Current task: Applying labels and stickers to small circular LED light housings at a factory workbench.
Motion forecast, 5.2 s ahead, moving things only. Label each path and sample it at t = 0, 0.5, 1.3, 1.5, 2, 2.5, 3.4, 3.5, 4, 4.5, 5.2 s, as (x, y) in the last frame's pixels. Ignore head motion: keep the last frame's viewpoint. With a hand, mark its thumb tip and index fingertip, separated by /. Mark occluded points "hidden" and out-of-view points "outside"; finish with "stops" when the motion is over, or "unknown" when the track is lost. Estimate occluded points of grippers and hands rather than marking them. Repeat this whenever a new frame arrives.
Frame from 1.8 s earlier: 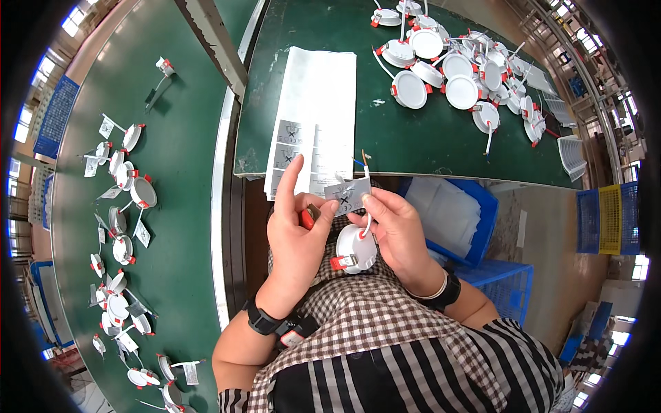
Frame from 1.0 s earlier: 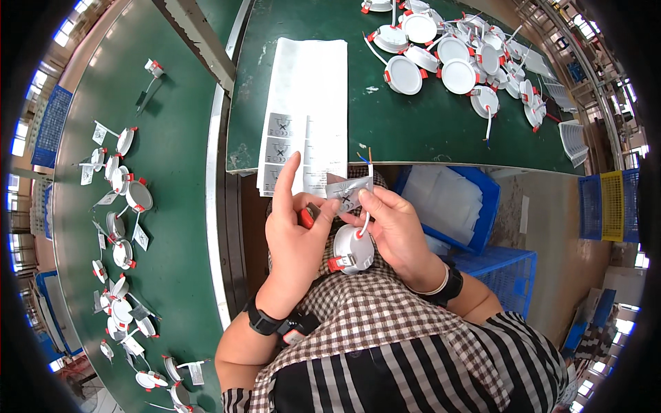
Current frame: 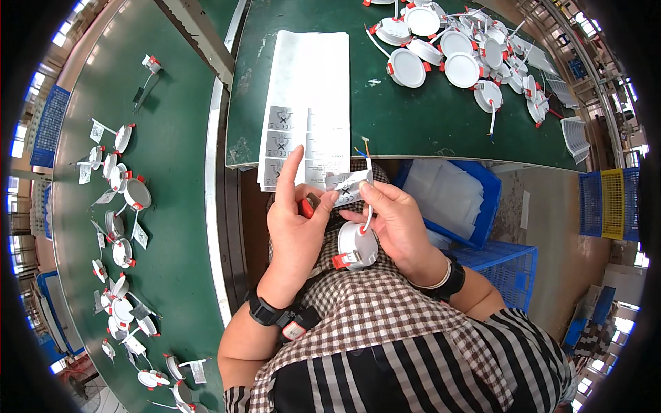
silver printed label: (348, 188) (346, 187) (348, 187) (348, 187) (354, 180) (350, 185) (345, 190) (345, 191) (345, 191) (337, 195) (333, 193)
small red thread snips: (308, 205) (307, 207) (310, 208) (309, 208) (293, 199) hidden hidden hidden hidden hidden hidden
left hand: (331, 197)/(296, 150) (329, 196)/(297, 149) (333, 196)/(298, 151) (333, 195)/(299, 151) (320, 190)/(294, 156) (322, 176)/(330, 195) (316, 198)/(319, 197) (316, 199)/(319, 197) (317, 197)/(321, 197) (308, 190)/(311, 197) (301, 188)/(305, 194)

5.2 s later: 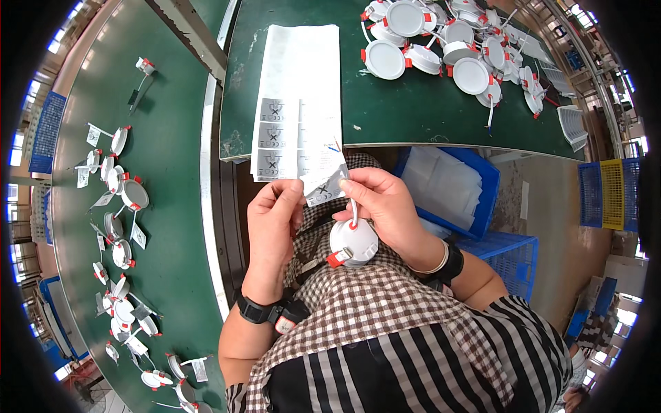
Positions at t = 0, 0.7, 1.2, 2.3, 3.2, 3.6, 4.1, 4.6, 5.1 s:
white round LED downlight with cable: (353, 242) (355, 239) (354, 240) (360, 243) (360, 251) (350, 253) (343, 243) (328, 190) (312, 130)
silver printed label: (326, 186) (329, 184) (328, 184) (335, 185) (332, 179) (325, 179) (320, 171) (289, 61) (295, 69)
small red thread snips: hidden (276, 202) (275, 200) (261, 198) (293, 209) (283, 207) (278, 197) (265, 95) (278, 97)
left hand: (294, 182)/(299, 188) (301, 194)/(302, 192) (295, 191)/(302, 188) (292, 192)/(280, 185) (322, 207)/(317, 196) (311, 201)/(308, 193) (305, 187)/(303, 182) (289, 81)/(288, 84) (297, 85)/(294, 86)
right hand: (347, 182)/(338, 180) (351, 181)/(341, 175) (350, 181)/(339, 178) (356, 182)/(347, 182) (350, 181)/(339, 186) (347, 179)/(337, 179) (342, 170)/(328, 171) (308, 84)/(312, 72) (314, 79)/(311, 72)

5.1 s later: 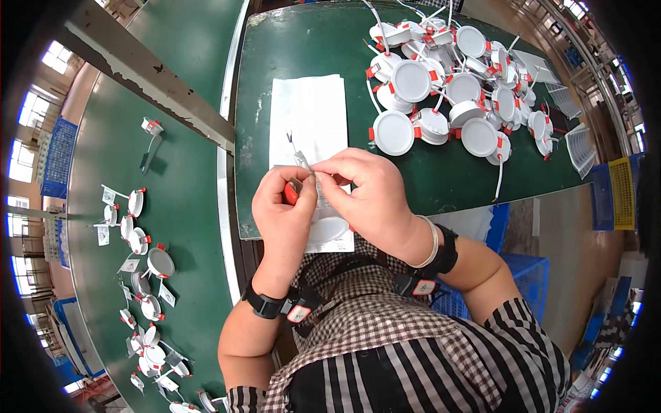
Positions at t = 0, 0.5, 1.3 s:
small red thread snips: (291, 192) (282, 182) (274, 174)
left hand: (308, 177)/(306, 179) (301, 176)/(302, 175) (295, 165)/(285, 180)

